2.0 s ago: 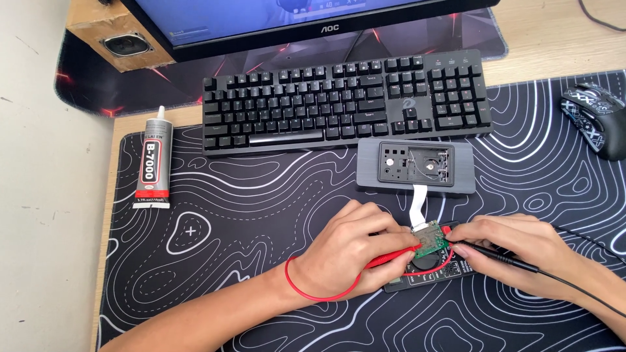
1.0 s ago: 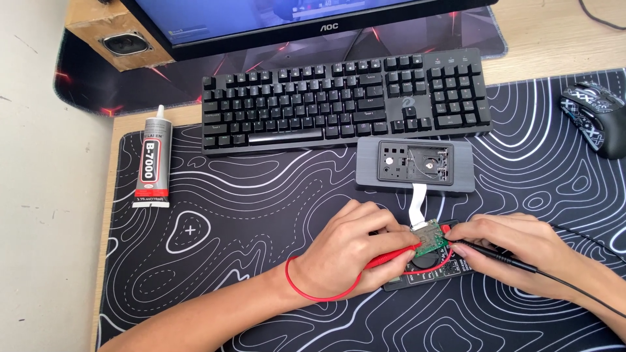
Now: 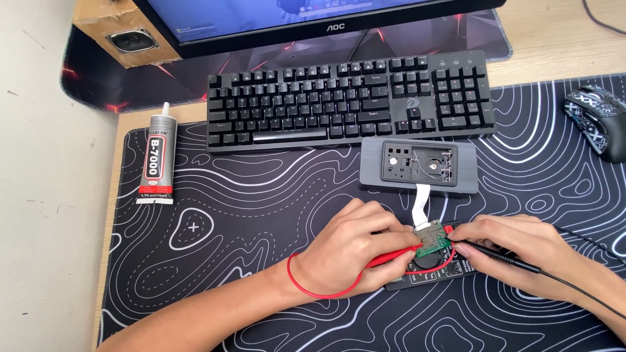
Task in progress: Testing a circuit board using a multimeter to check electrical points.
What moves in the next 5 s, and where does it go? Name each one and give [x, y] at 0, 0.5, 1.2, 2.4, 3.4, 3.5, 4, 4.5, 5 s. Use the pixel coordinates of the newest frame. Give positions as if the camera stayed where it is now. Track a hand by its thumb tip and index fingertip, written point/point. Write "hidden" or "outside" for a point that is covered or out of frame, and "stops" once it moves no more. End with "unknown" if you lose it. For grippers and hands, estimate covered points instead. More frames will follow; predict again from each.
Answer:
red multimeter probe: [392, 256] [393, 256] [393, 256] [394, 256] [393, 256] [393, 256] [385, 245] [391, 245] [390, 245]

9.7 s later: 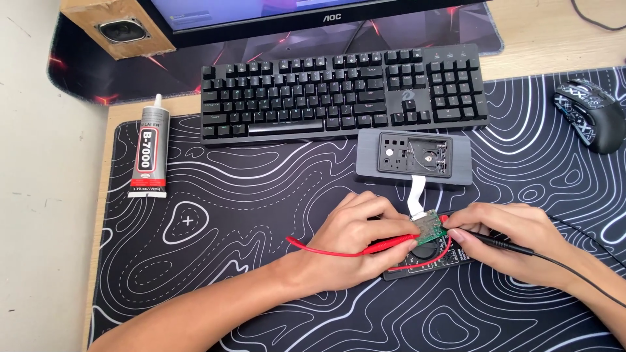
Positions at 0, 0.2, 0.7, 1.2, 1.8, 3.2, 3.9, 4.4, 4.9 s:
black multimeter probe: [494, 242] [493, 242] [493, 243] [493, 243] [489, 250] [485, 252] [487, 248] stops

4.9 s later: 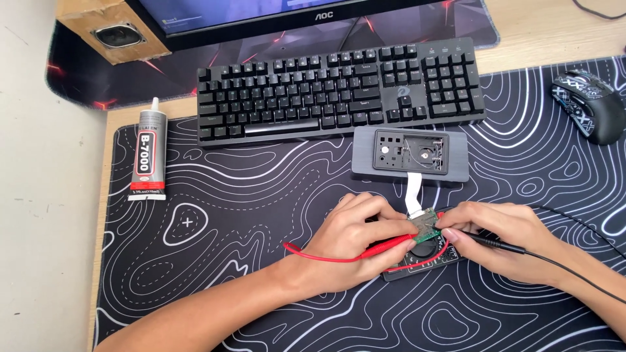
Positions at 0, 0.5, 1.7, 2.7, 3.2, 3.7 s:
red multimeter probe: [386, 245] [385, 246] [384, 245] [382, 249] [387, 252] [397, 256]
small green circuit board: [424, 226] [424, 228] [424, 229] [421, 231] [429, 230] [437, 234]
left hand: [411, 245]/[416, 236] [410, 244]/[415, 237] [406, 245]/[414, 237] [412, 252]/[415, 239] [413, 249]/[420, 241] [418, 253]/[428, 241]
right hand: [447, 238]/[435, 234] [449, 237]/[436, 233] [449, 239]/[437, 234] [447, 241]/[435, 230] [447, 240]/[441, 234] outside

